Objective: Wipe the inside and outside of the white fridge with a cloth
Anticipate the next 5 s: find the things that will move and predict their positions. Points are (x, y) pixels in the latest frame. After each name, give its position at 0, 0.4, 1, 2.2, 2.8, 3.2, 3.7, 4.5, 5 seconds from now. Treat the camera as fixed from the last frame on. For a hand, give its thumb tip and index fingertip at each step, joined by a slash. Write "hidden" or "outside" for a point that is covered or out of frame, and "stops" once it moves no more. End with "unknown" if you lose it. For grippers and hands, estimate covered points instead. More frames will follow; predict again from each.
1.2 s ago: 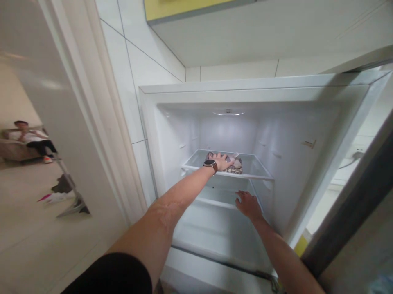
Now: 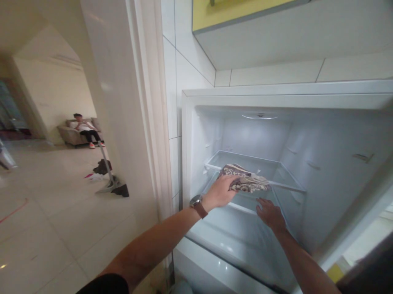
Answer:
brown patterned cloth: (244, 180) (217, 250) (217, 241) (260, 212) (222, 196) (259, 211) (248, 200) (235, 187) (237, 195)
left hand: (239, 189)/(243, 179) (209, 227)/(218, 230) (202, 225)/(212, 224) (252, 208)/(262, 205) (214, 194)/(219, 189) (251, 206)/(258, 202) unknown
right hand: (259, 205)/(256, 199) (261, 205)/(257, 199) (251, 251)/(248, 246) (248, 242)/(248, 238) stops

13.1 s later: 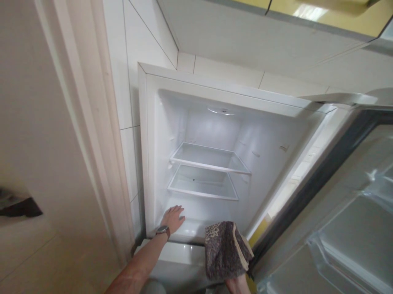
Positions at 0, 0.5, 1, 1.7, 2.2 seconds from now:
brown patterned cloth: hidden (194, 216) (195, 217) (192, 215) (176, 209)
left hand: (182, 217)/(185, 209) (180, 212)/(182, 208) (181, 212)/(182, 208) (206, 221)/(205, 211) (178, 214)/(181, 203)

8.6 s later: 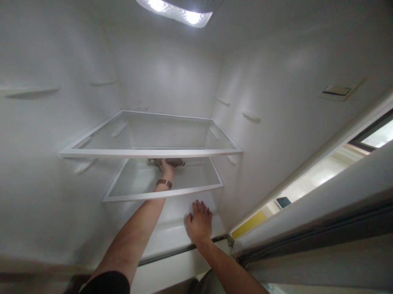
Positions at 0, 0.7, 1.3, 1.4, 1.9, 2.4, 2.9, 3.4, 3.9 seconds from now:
brown patterned cloth: hidden (185, 165) (182, 170) (192, 172) (144, 181) (158, 204) (161, 197) (172, 202) (184, 208)
right hand: (191, 215)/(193, 204) (193, 215)/(194, 204) (193, 215)/(194, 204) (193, 215)/(194, 204) (193, 214)/(194, 204) (193, 213)/(194, 203) (192, 213)/(194, 203) (192, 213)/(193, 206) (188, 202)/(179, 207)

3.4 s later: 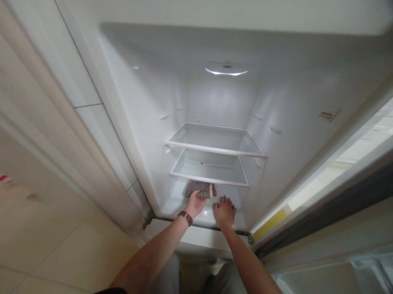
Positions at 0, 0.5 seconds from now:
brown patterned cloth: (205, 189) (214, 196)
right hand: (219, 204)/(221, 199) (217, 192)/(210, 195)

